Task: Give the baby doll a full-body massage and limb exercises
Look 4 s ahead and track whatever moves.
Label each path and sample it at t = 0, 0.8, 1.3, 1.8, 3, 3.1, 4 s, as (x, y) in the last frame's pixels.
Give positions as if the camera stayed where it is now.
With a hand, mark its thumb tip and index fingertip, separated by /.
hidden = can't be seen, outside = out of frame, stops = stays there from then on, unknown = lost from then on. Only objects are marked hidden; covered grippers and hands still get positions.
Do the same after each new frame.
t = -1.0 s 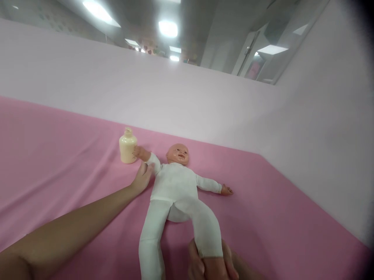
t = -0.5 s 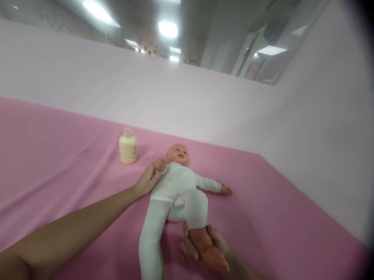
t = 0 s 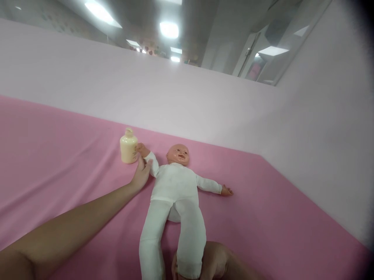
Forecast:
left hand: (151, 159)/(149, 151) (166, 178)/(171, 167) (152, 160)/(146, 150) (162, 175)/(169, 166) (163, 178)/(173, 173) (162, 178)/(174, 173) (162, 174)/(169, 167)
right hand: outside (202, 230)/(183, 239) unknown

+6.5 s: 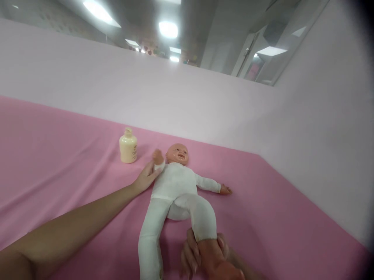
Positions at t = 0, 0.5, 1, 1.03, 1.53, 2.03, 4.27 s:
left hand: (161, 168)/(162, 162) (161, 168)/(163, 161) (156, 164)/(156, 156) (158, 166)/(158, 157) (161, 179)/(173, 172) stops

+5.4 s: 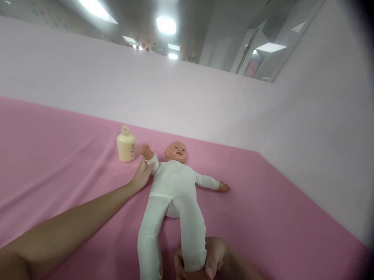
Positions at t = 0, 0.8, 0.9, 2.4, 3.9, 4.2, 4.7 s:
left hand: (154, 162)/(154, 154) (158, 167)/(160, 158) (161, 175)/(168, 166) (160, 169)/(163, 161) (159, 166)/(161, 159) (161, 177)/(171, 169) (160, 176)/(171, 169)
right hand: (202, 251)/(183, 254) (219, 271)/(188, 264) (213, 238)/(187, 249) (207, 221)/(184, 222) (214, 260)/(183, 253) (199, 210)/(186, 221) (195, 209)/(184, 222)

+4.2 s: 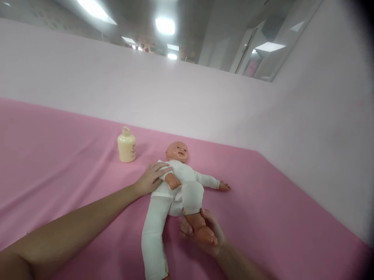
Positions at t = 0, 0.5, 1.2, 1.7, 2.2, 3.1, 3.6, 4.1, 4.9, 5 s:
baby doll in white suit: (176, 187) (177, 187) (175, 187) (175, 187) (175, 187) (172, 189) (167, 189) (170, 191) (173, 188) (174, 191)
left hand: (162, 177)/(172, 169) (161, 176)/(172, 169) (142, 156)/(145, 156) (138, 155)/(142, 154) (153, 160)/(151, 153) (162, 177)/(170, 165) (147, 157)/(141, 147) unknown
right hand: (200, 209)/(188, 220) (197, 209)/(186, 221) (210, 276)/(178, 264) outside/(175, 271) (215, 263)/(184, 262) (201, 229)/(183, 229) (193, 243)/(174, 229) (193, 241)/(174, 233) (194, 239)/(177, 237) (193, 240)/(176, 238)

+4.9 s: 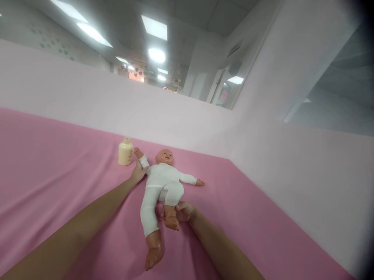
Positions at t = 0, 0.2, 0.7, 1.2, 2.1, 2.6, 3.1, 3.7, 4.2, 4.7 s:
left hand: (148, 166)/(144, 160) (148, 166)/(144, 160) (153, 170)/(156, 163) (154, 169)/(158, 165) (152, 167)/(151, 162) (147, 162)/(143, 159) (149, 164)/(148, 160) (152, 172)/(160, 167) (152, 167)/(152, 162) (140, 162)/(139, 160)
right hand: (176, 207)/(165, 210) (175, 207)/(164, 210) (173, 207)/(165, 212) (179, 200)/(167, 209) (183, 210)/(163, 218) (182, 231)/(164, 232) (189, 221)/(174, 232) (183, 183)/(175, 196) (185, 201)/(172, 213) (183, 214)/(169, 219)

